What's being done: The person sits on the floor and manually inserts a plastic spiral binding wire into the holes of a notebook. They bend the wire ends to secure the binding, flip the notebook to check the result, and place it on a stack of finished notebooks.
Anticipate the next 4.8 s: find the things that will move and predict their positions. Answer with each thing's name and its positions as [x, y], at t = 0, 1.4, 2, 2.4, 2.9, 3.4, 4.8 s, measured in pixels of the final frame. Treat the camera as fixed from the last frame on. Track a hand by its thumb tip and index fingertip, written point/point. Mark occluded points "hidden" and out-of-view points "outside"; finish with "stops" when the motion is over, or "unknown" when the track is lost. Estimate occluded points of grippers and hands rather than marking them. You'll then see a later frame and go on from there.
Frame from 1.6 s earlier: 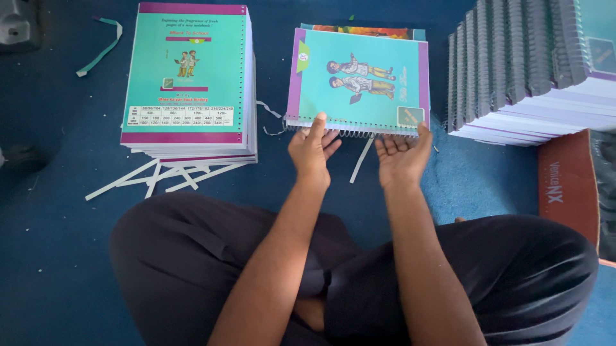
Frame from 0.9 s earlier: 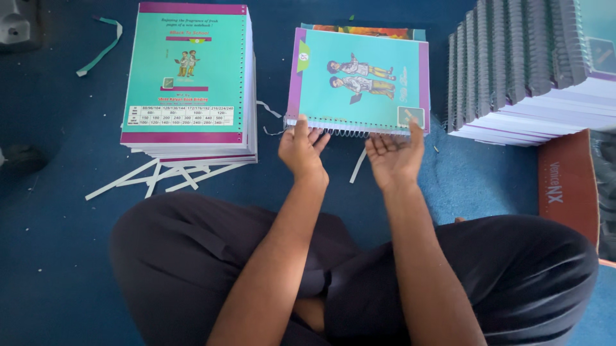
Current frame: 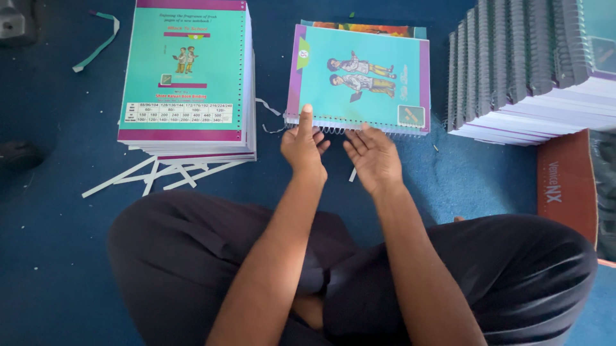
left hand: [307, 107]/[310, 125] [314, 112]/[319, 123] [321, 112]/[322, 118] [319, 110]/[322, 120] [312, 109]/[321, 118] [307, 111]/[310, 125] [301, 115]/[310, 125]
right hand: [367, 128]/[364, 125] [386, 123]/[379, 126] [396, 120]/[382, 132] [430, 131]/[414, 125] [430, 126]/[413, 127] [401, 123]/[386, 125] [369, 122]/[361, 126]

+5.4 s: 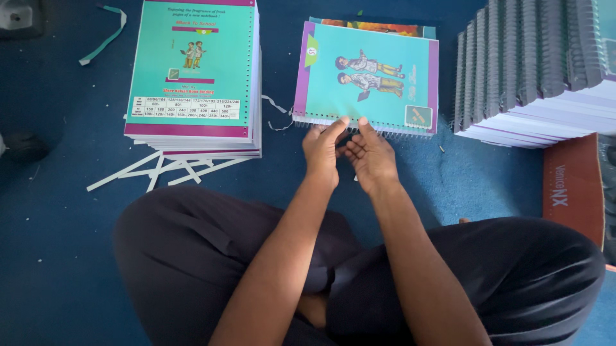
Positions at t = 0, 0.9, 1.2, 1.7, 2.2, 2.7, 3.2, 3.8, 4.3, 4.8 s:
teal and purple spiral notebook: [367, 78] [364, 77] [363, 75] [364, 78] [375, 79] [380, 79] [384, 121] [373, 125] [370, 118] [371, 117]
left hand: [344, 120]/[339, 118] [352, 119]/[350, 127] [344, 113]/[344, 121] [294, 106]/[295, 106] [303, 94]/[304, 83] [314, 95]/[301, 67] [316, 88]/[305, 68] [320, 115]/[304, 83] [317, 109]/[303, 83] [317, 108]/[298, 77]
right hand: [364, 121]/[362, 131] [390, 120]/[376, 129] [401, 122]/[388, 127] [442, 123]/[427, 124] [477, 112]/[457, 98] [456, 107]/[471, 106] [480, 108]/[491, 94] [427, 131]/[439, 105] [418, 123]/[428, 106] [434, 117]/[448, 95]

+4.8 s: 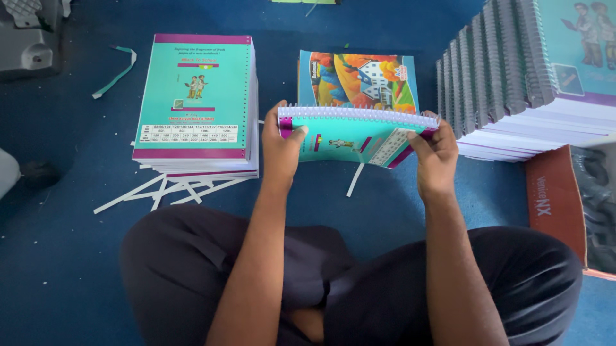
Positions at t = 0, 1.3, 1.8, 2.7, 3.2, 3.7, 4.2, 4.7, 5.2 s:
left hand: [304, 129]/[286, 102] [423, 126]/[424, 111] [418, 122]/[422, 108] [423, 122]/[424, 112] [425, 123]/[426, 109] [421, 122]/[428, 115] [426, 118]/[434, 103] [421, 123]/[429, 115] [423, 120]/[428, 114]
right hand: [412, 134]/[423, 115] [448, 117]/[441, 120] [436, 124]/[430, 122] [438, 124]/[432, 122] [436, 124]/[434, 126] [435, 123]/[434, 127] [437, 121]/[431, 121] stops

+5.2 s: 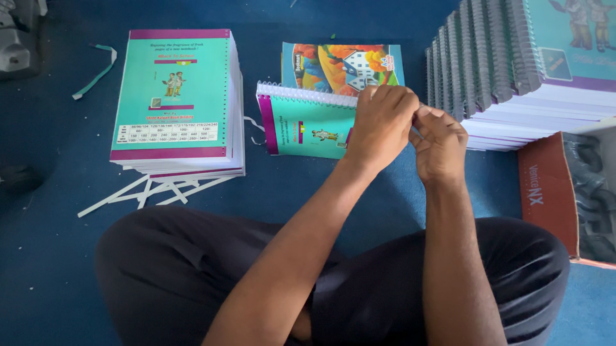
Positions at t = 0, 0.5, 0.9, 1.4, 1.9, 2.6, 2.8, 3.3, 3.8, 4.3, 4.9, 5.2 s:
teal and purple spiral notebook: [333, 123] [334, 123] [334, 123] [332, 127] [335, 124] [340, 126] [344, 124] [342, 125] [342, 126] [335, 127] [338, 131] [353, 137]
left hand: [411, 111]/[415, 104] [416, 110]/[420, 101] [410, 120]/[412, 106] [405, 121]/[405, 113] [371, 116]/[385, 79] [288, 115]/[282, 98] [290, 114]/[282, 99] [289, 125]/[279, 102] [289, 127]/[283, 109] [291, 134]/[285, 114] [284, 137]/[264, 132] [359, 106]/[323, 131]
right hand: [426, 110]/[419, 109] [430, 105]/[424, 109] [430, 105]/[426, 108] [422, 108]/[417, 112] [403, 127]/[411, 96] [397, 119]/[405, 105] [404, 119]/[413, 104] [384, 132]/[394, 111] [405, 118]/[442, 86] [354, 118]/[356, 83] [362, 129]/[360, 109] [372, 137]/[376, 113]

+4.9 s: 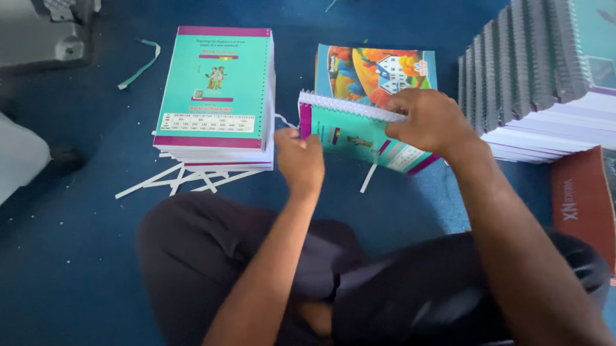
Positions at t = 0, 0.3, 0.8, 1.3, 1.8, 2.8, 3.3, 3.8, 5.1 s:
teal and purple spiral notebook: [368, 131] [384, 136] [391, 125] [383, 105] [373, 125] [373, 129] [372, 128] [367, 122] [365, 125]
left hand: [312, 135]/[294, 129] [393, 106]/[354, 130] [411, 81]/[387, 64] [383, 88]/[400, 64] [380, 104]/[389, 103] [325, 119]/[318, 110] [313, 108]/[309, 74] [450, 116]/[467, 86] [449, 119]/[448, 108]
right hand: [392, 130]/[390, 110] [404, 137]/[407, 114] [382, 120]/[403, 118] [435, 106]/[506, 58] [413, 130]/[423, 111] [418, 132]/[421, 123] [428, 124]/[437, 110] [429, 127]/[432, 112] [461, 118]/[454, 113]

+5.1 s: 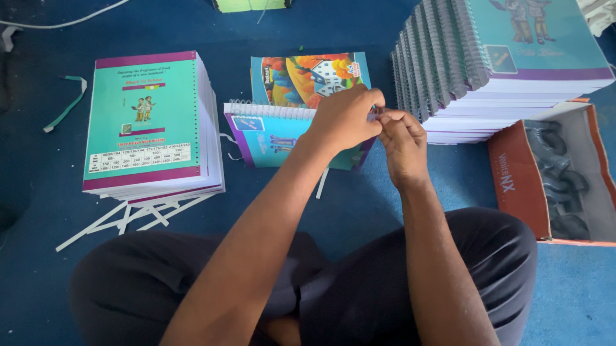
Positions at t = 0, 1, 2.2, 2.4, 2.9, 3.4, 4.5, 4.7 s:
left hand: [377, 121]/[376, 111] [373, 114]/[372, 105] [375, 114]/[371, 116] [375, 118]/[373, 118] [374, 117]/[378, 101] [375, 121]/[371, 110] [261, 130]/[246, 107] [261, 129]/[253, 117]
right hand: [390, 118]/[383, 115] [384, 116]/[377, 119] [388, 110]/[381, 109] [390, 109]/[382, 108] [389, 106]/[382, 111] [385, 108]/[383, 111] [358, 130]/[368, 116] [359, 127]/[369, 116]

